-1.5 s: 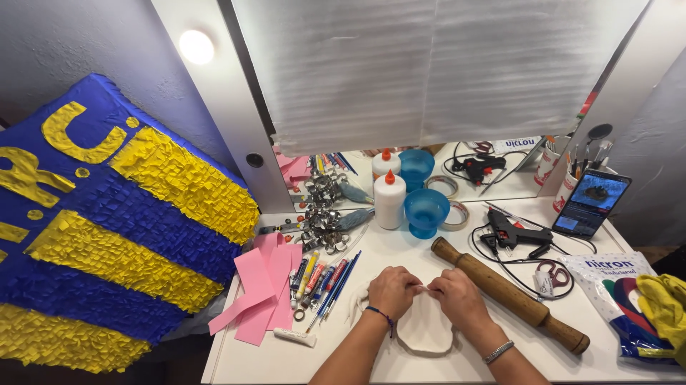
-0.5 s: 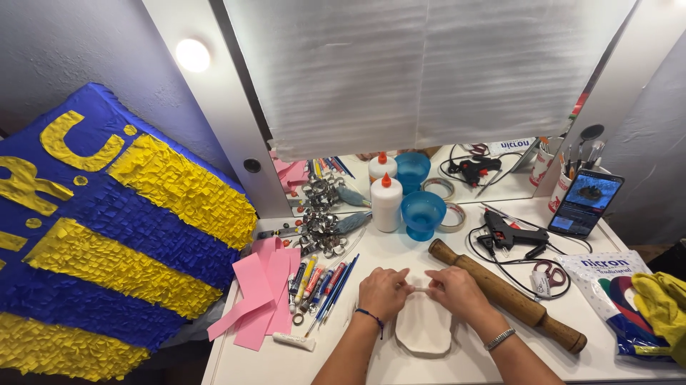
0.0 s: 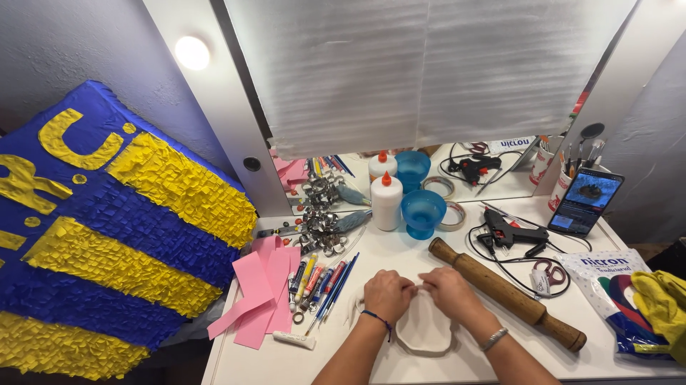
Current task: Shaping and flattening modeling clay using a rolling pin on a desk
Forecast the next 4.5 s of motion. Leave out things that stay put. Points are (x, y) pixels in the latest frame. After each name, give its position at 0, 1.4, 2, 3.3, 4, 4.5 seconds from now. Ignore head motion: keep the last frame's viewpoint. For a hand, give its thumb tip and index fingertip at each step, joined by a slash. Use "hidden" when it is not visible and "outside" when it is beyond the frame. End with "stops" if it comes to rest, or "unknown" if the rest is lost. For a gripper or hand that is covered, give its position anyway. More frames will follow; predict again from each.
left hand: (413, 286)/(410, 288) (423, 287)/(416, 287) (415, 276)/(412, 280) (397, 271)/(390, 280) (413, 288)/(401, 282) (417, 286)/(414, 286)
right hand: (423, 285)/(419, 276) (430, 291)/(437, 279) (445, 288)/(444, 293) (436, 278)/(432, 269) (429, 291)/(429, 280) (429, 288)/(430, 287)

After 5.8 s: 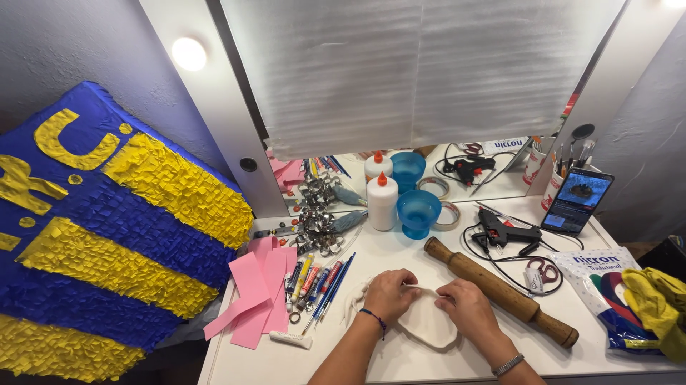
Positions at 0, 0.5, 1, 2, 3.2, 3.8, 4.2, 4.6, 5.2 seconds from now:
left hand: (418, 290)/(414, 284) (415, 293)/(411, 288) (418, 290)/(418, 286) (416, 286)/(416, 285) (414, 288)/(414, 289) (421, 289)/(417, 282) (419, 291)/(416, 293) (416, 289)/(412, 288) (413, 300)/(409, 299)
right hand: (437, 302)/(438, 294) (442, 287)/(436, 280) (445, 291)/(442, 291) (422, 291)/(422, 290) (422, 292)/(423, 287) (438, 287)/(435, 286) (431, 293)/(432, 293) (445, 288)/(440, 281) (443, 295)/(444, 297)

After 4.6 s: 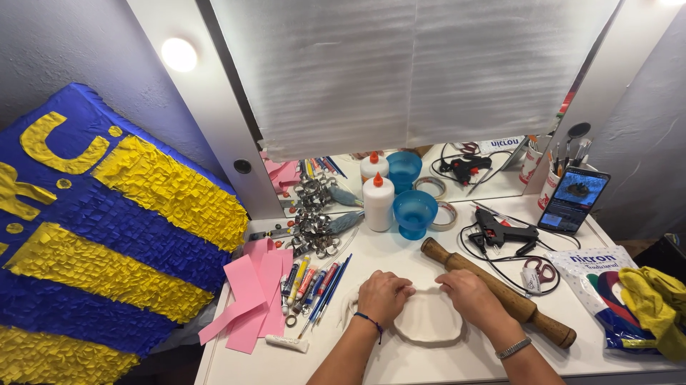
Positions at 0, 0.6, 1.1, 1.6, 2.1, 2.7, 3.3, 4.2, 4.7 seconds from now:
left hand: (413, 288)/(409, 288) (410, 299)/(407, 299) (419, 294)/(411, 296) (418, 294)/(412, 293) (415, 291)/(410, 288) (416, 287)/(412, 286) (414, 286)/(414, 286) (417, 285)/(420, 278) (422, 283)/(421, 283)
right hand: (442, 287)/(437, 280) (440, 294)/(441, 296) (423, 292)/(425, 291) (438, 301)/(441, 299) (432, 296)/(432, 288) (430, 295)/(429, 289) (432, 296)/(430, 294) (438, 295)/(435, 292) (436, 293)/(437, 295)

